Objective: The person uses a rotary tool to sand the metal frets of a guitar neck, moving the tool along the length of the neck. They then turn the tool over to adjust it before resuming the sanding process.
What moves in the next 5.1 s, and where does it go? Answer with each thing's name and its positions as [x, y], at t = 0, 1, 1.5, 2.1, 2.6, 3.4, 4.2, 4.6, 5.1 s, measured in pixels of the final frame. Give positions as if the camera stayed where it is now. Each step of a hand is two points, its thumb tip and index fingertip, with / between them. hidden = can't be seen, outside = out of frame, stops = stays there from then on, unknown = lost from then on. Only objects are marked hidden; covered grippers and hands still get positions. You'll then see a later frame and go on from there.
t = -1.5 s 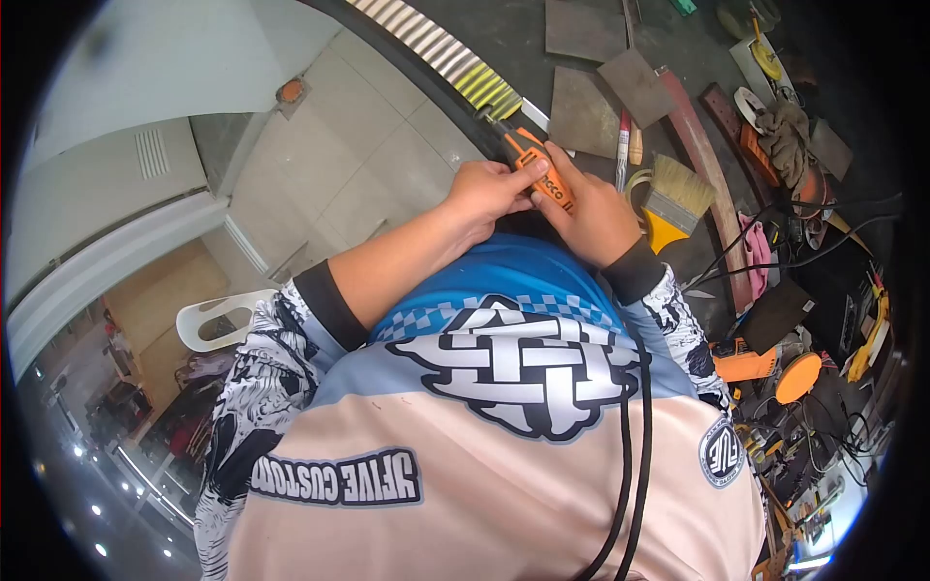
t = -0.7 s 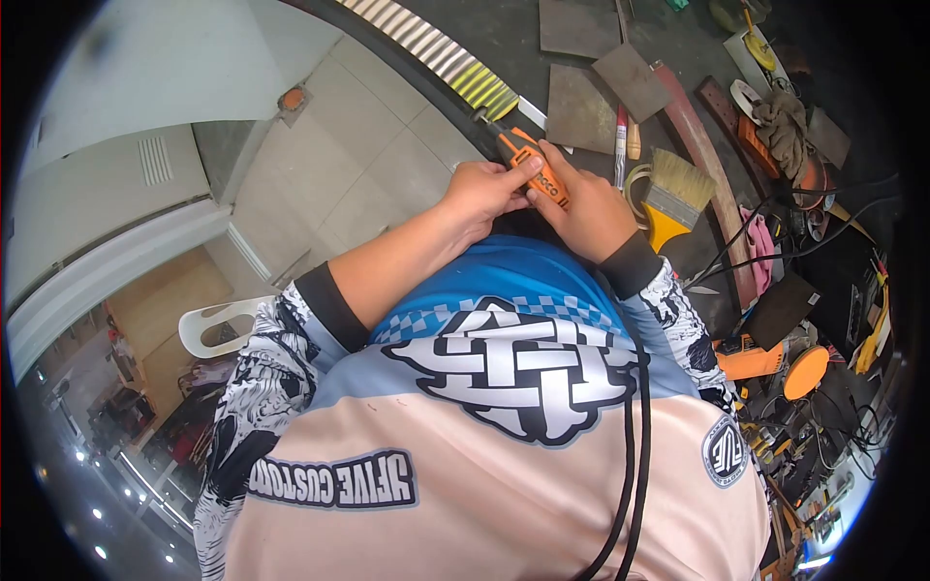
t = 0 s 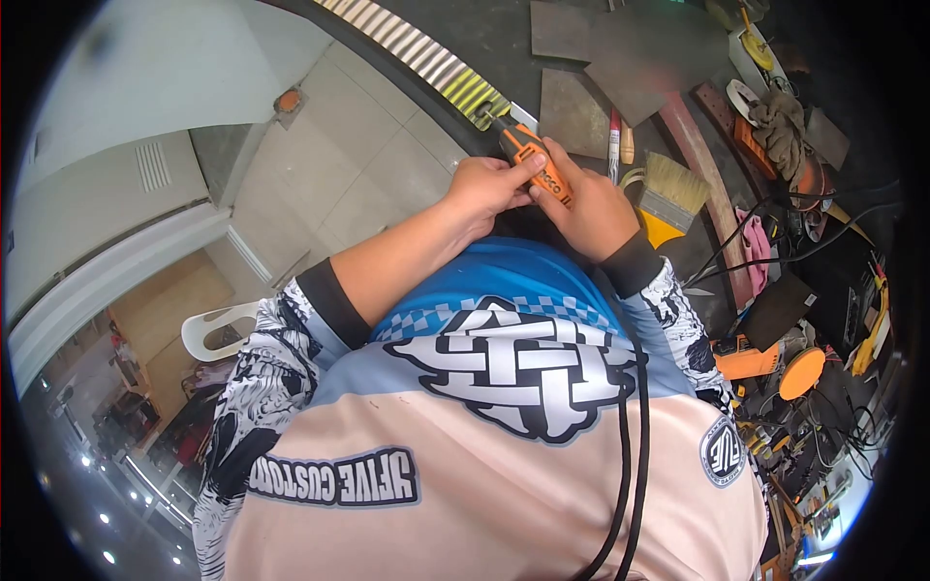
orange and grey rotary tool: [538, 166] [554, 160] [535, 182] [541, 176] [556, 164] [550, 152] [326, 3] outside outside
left hand: [543, 153]/[534, 176] [558, 148]/[548, 172] [539, 171]/[532, 190] [546, 164]/[537, 186] [560, 152]/[548, 176] [556, 144]/[545, 159] [322, 0]/[353, 13] outside/[437, 18] outside
right hand: [538, 193]/[549, 139] [554, 186]/[567, 131] [534, 211]/[543, 154] [540, 204]/[551, 147] [555, 190]/[567, 137] [531, 188]/[572, 115] [305, 30]/outside outside outside

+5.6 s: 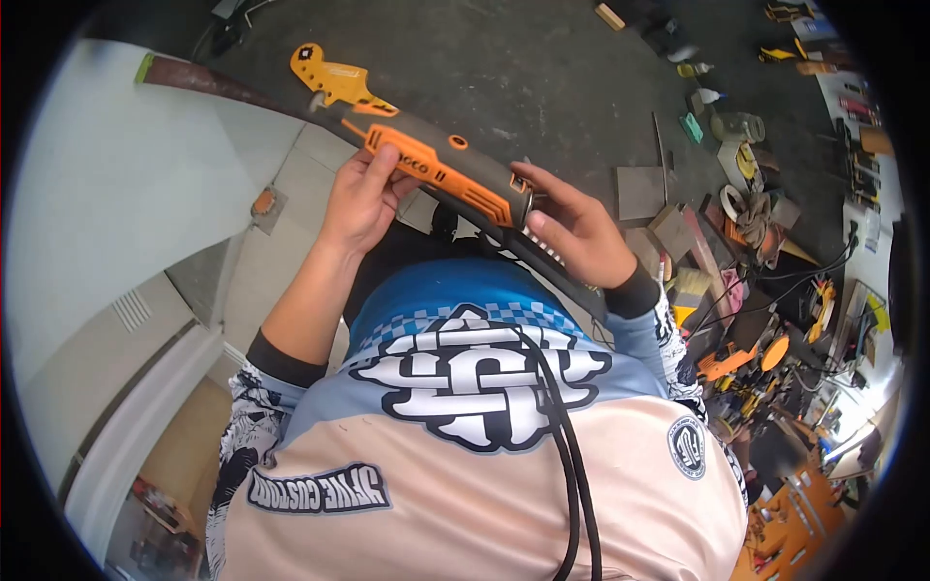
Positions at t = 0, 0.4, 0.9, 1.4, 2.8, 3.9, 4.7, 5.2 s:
orange and grey rotary tool: [436, 160] [446, 176] [449, 177] [474, 184] [493, 147] [464, 137] [458, 135] [457, 134]
left hand: [383, 144]/[413, 139] [376, 171]/[416, 145] [383, 178]/[428, 130] [407, 182]/[449, 131] [491, 140]/[493, 150] [458, 128]/[467, 137] stops
right hand: [527, 219]/[516, 165] [526, 215]/[502, 188] [527, 228]/[512, 180] [554, 252]/[536, 192] [490, 169]/[496, 109] [469, 161]/[467, 101] [466, 161]/[463, 99] [464, 159]/[461, 97]

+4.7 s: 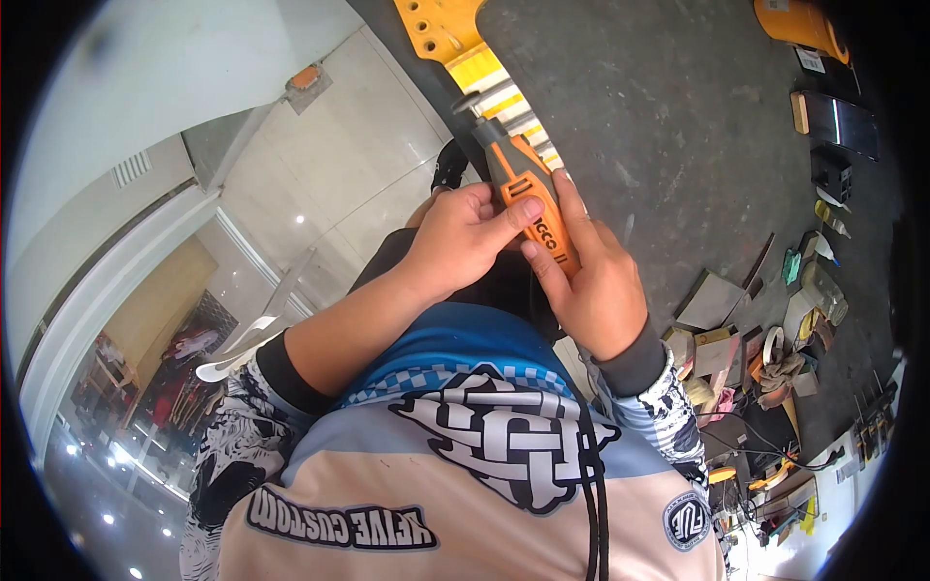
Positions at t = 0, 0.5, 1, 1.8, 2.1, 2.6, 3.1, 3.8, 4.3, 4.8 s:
orange and grey rotary tool: [533, 211] [533, 211] [533, 210] [540, 204] [544, 202] [550, 200] [553, 197] [560, 194] [544, 250] [524, 250]
left hand: [534, 197]/[539, 205] [533, 198]/[536, 204] [533, 193]/[538, 202] [538, 189]/[544, 197] [543, 190]/[546, 198] [550, 184]/[552, 192] [553, 181]/[558, 188] [562, 181]/[567, 184] [546, 245]/[547, 239] [520, 239]/[528, 240]
right hand: [529, 250]/[561, 170] [529, 250]/[562, 167] [529, 249]/[563, 166] [536, 245]/[570, 160] [537, 244]/[574, 159] [542, 241]/[580, 156] [547, 238]/[584, 153] [552, 236]/[596, 151] [538, 287]/[572, 208] [520, 288]/[552, 212]

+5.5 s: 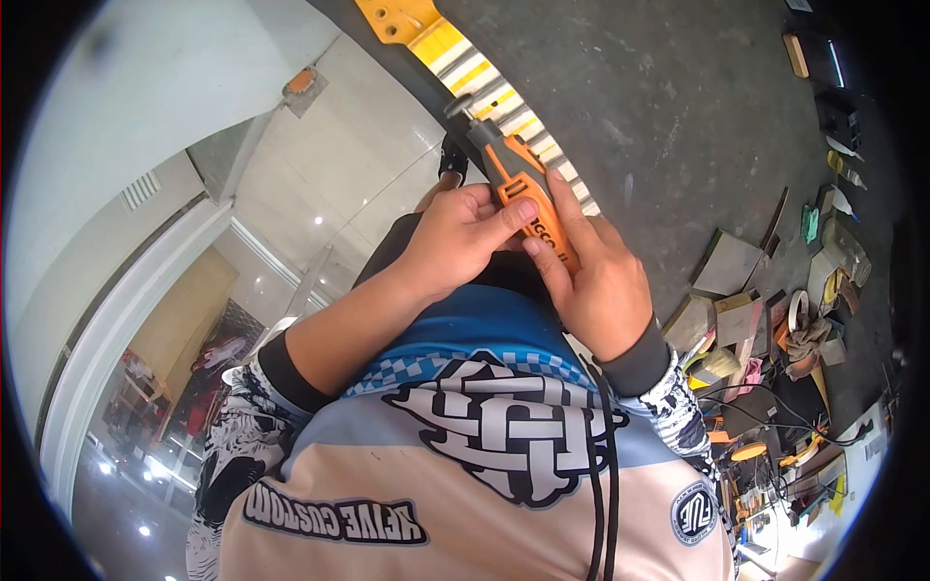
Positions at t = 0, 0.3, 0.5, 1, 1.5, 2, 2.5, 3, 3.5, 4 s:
orange and grey rotary tool: [532, 211] [533, 209] [533, 210] [537, 206] [542, 202] [547, 198] [551, 197] [554, 194] [558, 193] [561, 191]
right hand: [530, 248]/[555, 170] [531, 246]/[557, 169] [532, 245]/[559, 168] [537, 242]/[561, 166] [542, 238]/[565, 161] [545, 237]/[572, 159] [548, 237]/[575, 158] [553, 232]/[580, 156] [556, 231]/[584, 153] unknown

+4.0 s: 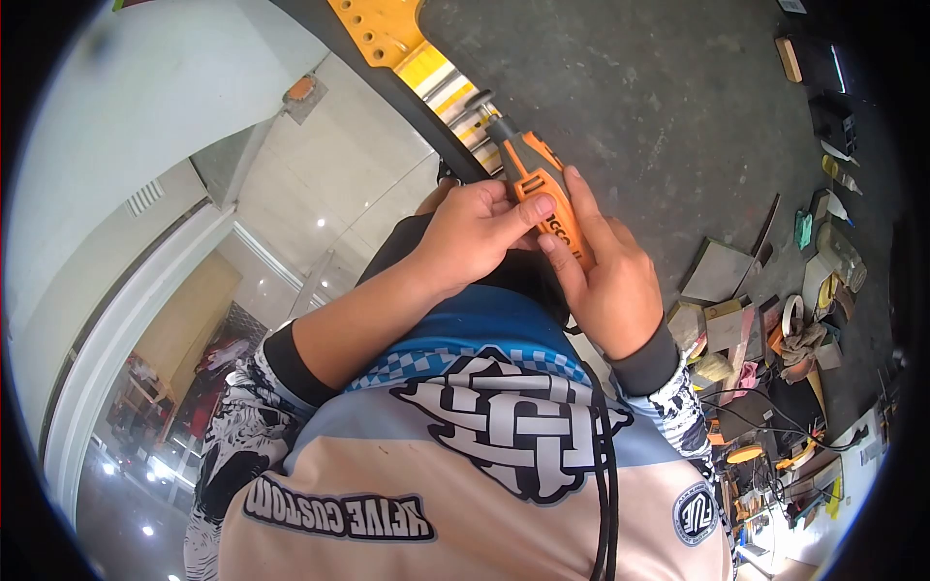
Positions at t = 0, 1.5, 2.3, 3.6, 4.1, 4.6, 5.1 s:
orange and grey rotary tool: [548, 206] [534, 249] [533, 245] [540, 242] [546, 239] [549, 236] [554, 231]
left hand: [544, 193]/[553, 203] [530, 242]/[540, 245] [530, 237]/[539, 242] [538, 232]/[548, 238] [543, 229]/[553, 235] [546, 225]/[554, 235] [552, 220]/[559, 230]

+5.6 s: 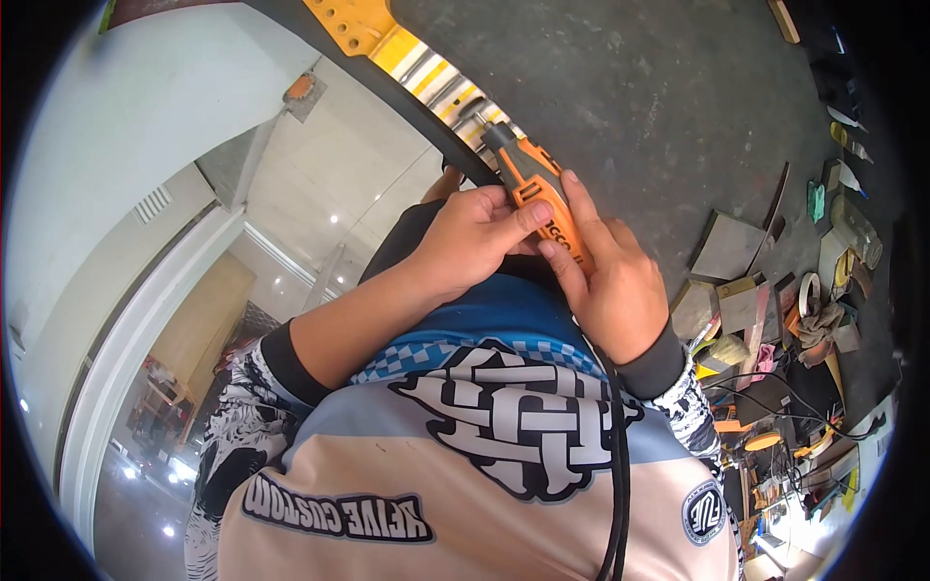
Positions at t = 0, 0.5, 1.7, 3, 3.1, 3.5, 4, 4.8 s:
orange and grey rotary tool: [545, 209] [549, 207] [601, 218] [546, 239] [543, 234] [545, 238] [549, 236] [557, 230]
left hand: [541, 198]/[552, 208] [547, 198]/[557, 205] [600, 209]/[604, 212] [544, 228]/[549, 234] [542, 227]/[549, 233] [544, 227]/[551, 232] [550, 225]/[555, 233] [559, 220]/[562, 227]
right hand: [548, 248]/[569, 173] [551, 246]/[573, 172] [598, 256]/[627, 183] [551, 282]/[563, 220] unknown

